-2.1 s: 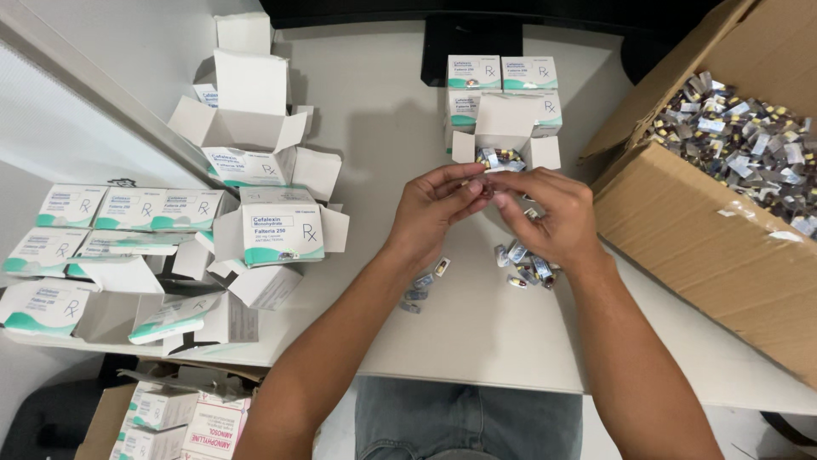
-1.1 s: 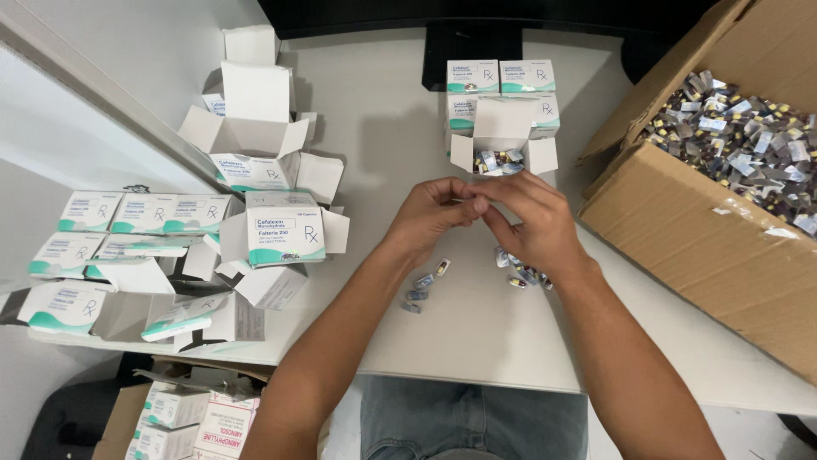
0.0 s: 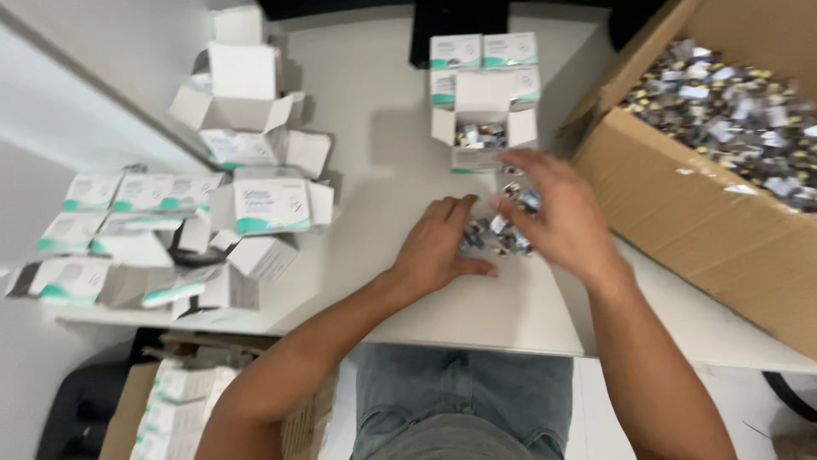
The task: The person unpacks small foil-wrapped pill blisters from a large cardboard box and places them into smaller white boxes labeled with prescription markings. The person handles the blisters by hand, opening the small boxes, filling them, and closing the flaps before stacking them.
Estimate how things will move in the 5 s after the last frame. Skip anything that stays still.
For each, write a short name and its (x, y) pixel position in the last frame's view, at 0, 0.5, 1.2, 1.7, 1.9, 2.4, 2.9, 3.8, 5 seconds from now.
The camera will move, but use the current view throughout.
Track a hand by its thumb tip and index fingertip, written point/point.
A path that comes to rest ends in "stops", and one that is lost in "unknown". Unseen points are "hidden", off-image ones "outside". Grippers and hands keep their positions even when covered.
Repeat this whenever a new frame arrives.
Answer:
bunch of foil pill blisters: (507, 226) (492, 219) (478, 218) (484, 208) (481, 211) (477, 214) (467, 208) (477, 212) (463, 209)
left hand: (492, 276)/(470, 200) (512, 268)/(486, 174) (496, 246)/(477, 174) (502, 275)/(477, 171) (501, 258)/(477, 177) (483, 264)/(475, 172) (485, 237)/(468, 197) (474, 206)/(476, 192) (436, 162)/(450, 150)
right hand: (502, 201)/(513, 161) (488, 210)/(505, 171) (477, 195)/(483, 166) (502, 234)/(510, 190) (496, 223)/(492, 179) (499, 199)/(500, 167) (477, 209)/(470, 192) (476, 131)/(473, 108) (447, 162)/(444, 147)

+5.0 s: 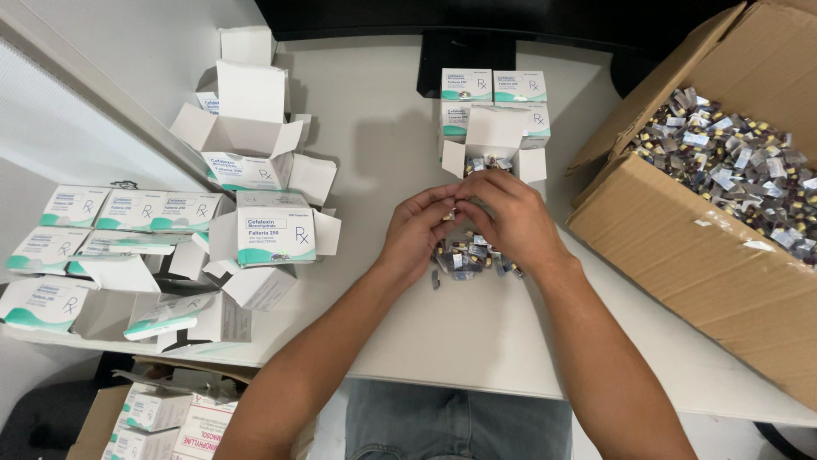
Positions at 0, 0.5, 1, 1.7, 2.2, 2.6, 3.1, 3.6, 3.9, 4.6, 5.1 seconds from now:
bunch of foil pill blisters: (472, 258) (472, 258) (472, 258) (472, 258) (472, 258) (495, 255) (504, 256) (475, 257) stops
left hand: (447, 202)/(462, 190) (449, 198)/(451, 194) (451, 199)/(452, 193) (410, 176)/(452, 185) (468, 206)/(468, 199) (498, 295)/(495, 227) (493, 265)/(493, 251) (472, 222)/(471, 215) (446, 200)/(451, 191) (433, 189)/(443, 193) (436, 193)/(447, 193)
right hand: (461, 207)/(459, 192) (488, 176)/(490, 163) (495, 168)/(499, 157) (480, 190)/(481, 168) (485, 184)/(495, 174) (494, 175)/(504, 168) (495, 173)/(499, 168) (487, 183)/(492, 171) (431, 240)/(436, 214) (450, 221)/(454, 213) (503, 168)/(512, 152)

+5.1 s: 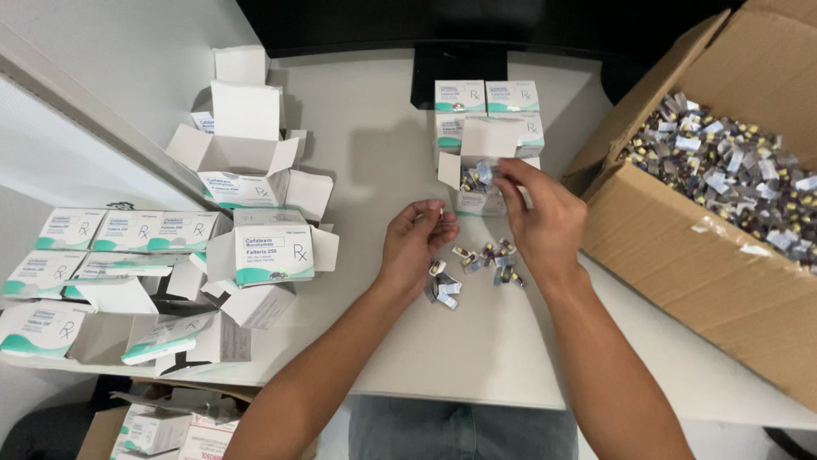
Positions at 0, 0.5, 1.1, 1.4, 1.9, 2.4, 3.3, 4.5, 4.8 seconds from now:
bunch of foil pill blisters: (475, 267) (475, 267) (475, 267) (475, 267) (475, 267) (475, 267) (476, 261) (469, 250) (469, 248)
left hand: (434, 207)/(444, 206) (425, 203)/(442, 199) (424, 206)/(455, 202) (411, 194)/(461, 196) (414, 194)/(454, 206) (448, 207)/(446, 205) (464, 297)/(452, 248) (470, 263)/(467, 244) (467, 257)/(465, 241)
right hand: (499, 182)/(507, 166) (506, 186)/(501, 165) (495, 185)/(495, 176) (450, 244)/(447, 226) (476, 197)/(474, 184) (468, 219)/(475, 208) (504, 285)/(496, 231) (477, 261)/(471, 243) (476, 260)/(469, 241)

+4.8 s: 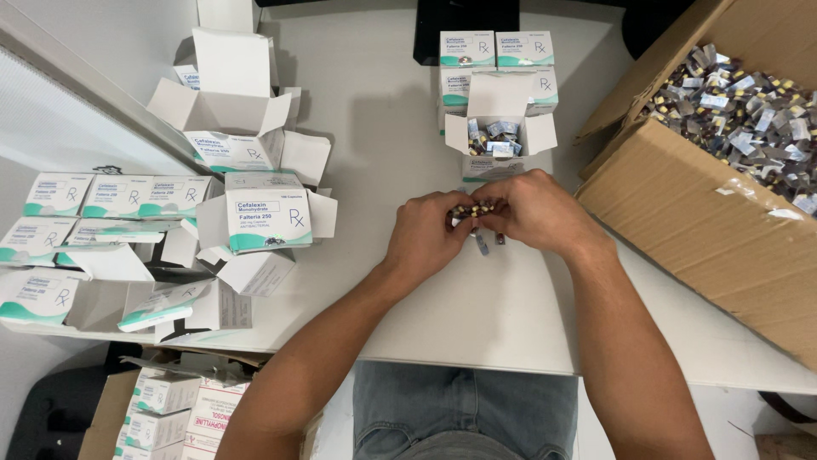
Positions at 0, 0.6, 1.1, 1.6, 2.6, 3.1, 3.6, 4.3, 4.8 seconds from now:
bunch of foil pill blisters: (475, 211) (477, 206) (477, 201) (464, 205) (469, 212) (460, 211) (465, 210) (461, 201) (458, 201)
left hand: (473, 221)/(471, 203) (469, 208)/(467, 193) (467, 195)/(470, 186) (457, 187)/(468, 180) (462, 188)/(472, 177) (465, 189)/(474, 178) (465, 191)/(474, 180) (460, 187)/(466, 175) (460, 186)/(467, 174)
right hand: (483, 223)/(475, 203) (474, 212)/(473, 188) (478, 204)/(475, 176) (476, 199)/(465, 170) (506, 150)/(509, 132) (497, 171)/(500, 146) (501, 161)/(495, 151) (474, 188)/(469, 174) (472, 188)/(470, 174)

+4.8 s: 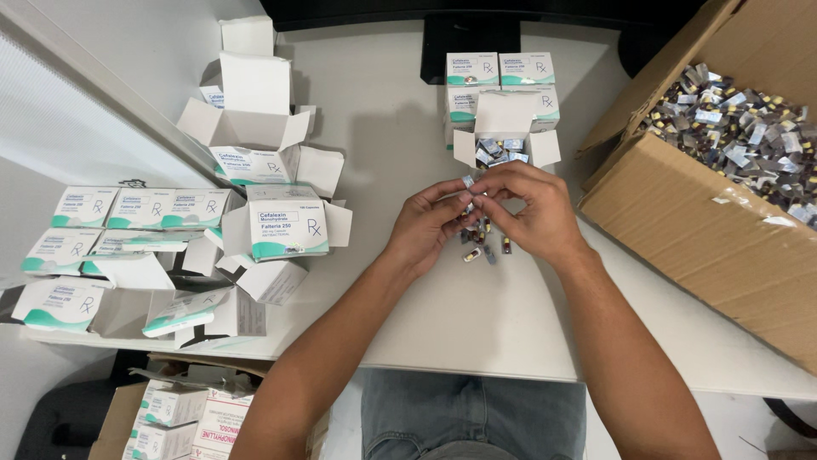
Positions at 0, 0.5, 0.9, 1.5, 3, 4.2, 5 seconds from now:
bunch of foil pill blisters: (471, 204) (473, 202) (472, 203) (467, 200) (463, 207) (461, 209) (479, 151)
left hand: (465, 197)/(471, 187) (467, 198)/(468, 184) (466, 198)/(469, 182) (459, 190)/(461, 176) (457, 209)/(473, 174) (439, 182)/(476, 173) (478, 156)/(482, 125)
right hand: (478, 199)/(475, 186) (487, 182)/(484, 173) (535, 149)/(541, 142) (499, 170)/(506, 152) (474, 206)/(468, 189) (469, 216)/(459, 193) (535, 147)/(538, 124)

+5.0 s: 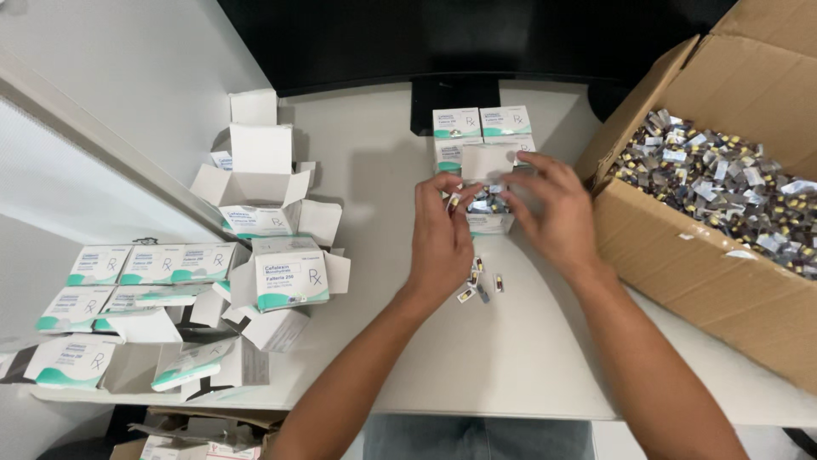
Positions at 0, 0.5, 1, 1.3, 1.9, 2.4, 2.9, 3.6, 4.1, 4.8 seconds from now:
bunch of foil pill blisters: (457, 203) (467, 257) (458, 270) (463, 268) (468, 263) (467, 260) (466, 259) (459, 254) (459, 258) (459, 263)
left hand: (457, 207)/(458, 181) (473, 264)/(460, 219) (462, 297)/(453, 254) (459, 281)/(458, 259) (460, 272)/(460, 255) (461, 268)/(461, 249) (461, 268)/(460, 250) (458, 262)/(456, 239) (469, 287)/(464, 241) (469, 268)/(458, 240)
right hand: (507, 196)/(507, 177) (491, 251)/(496, 227) (478, 286)/(465, 247) (475, 281)/(464, 254) (476, 273)/(467, 258) (477, 271)/(468, 258) (475, 269)/(467, 255) (469, 263)/(466, 248) (476, 266)/(470, 251) (480, 260)/(465, 242)

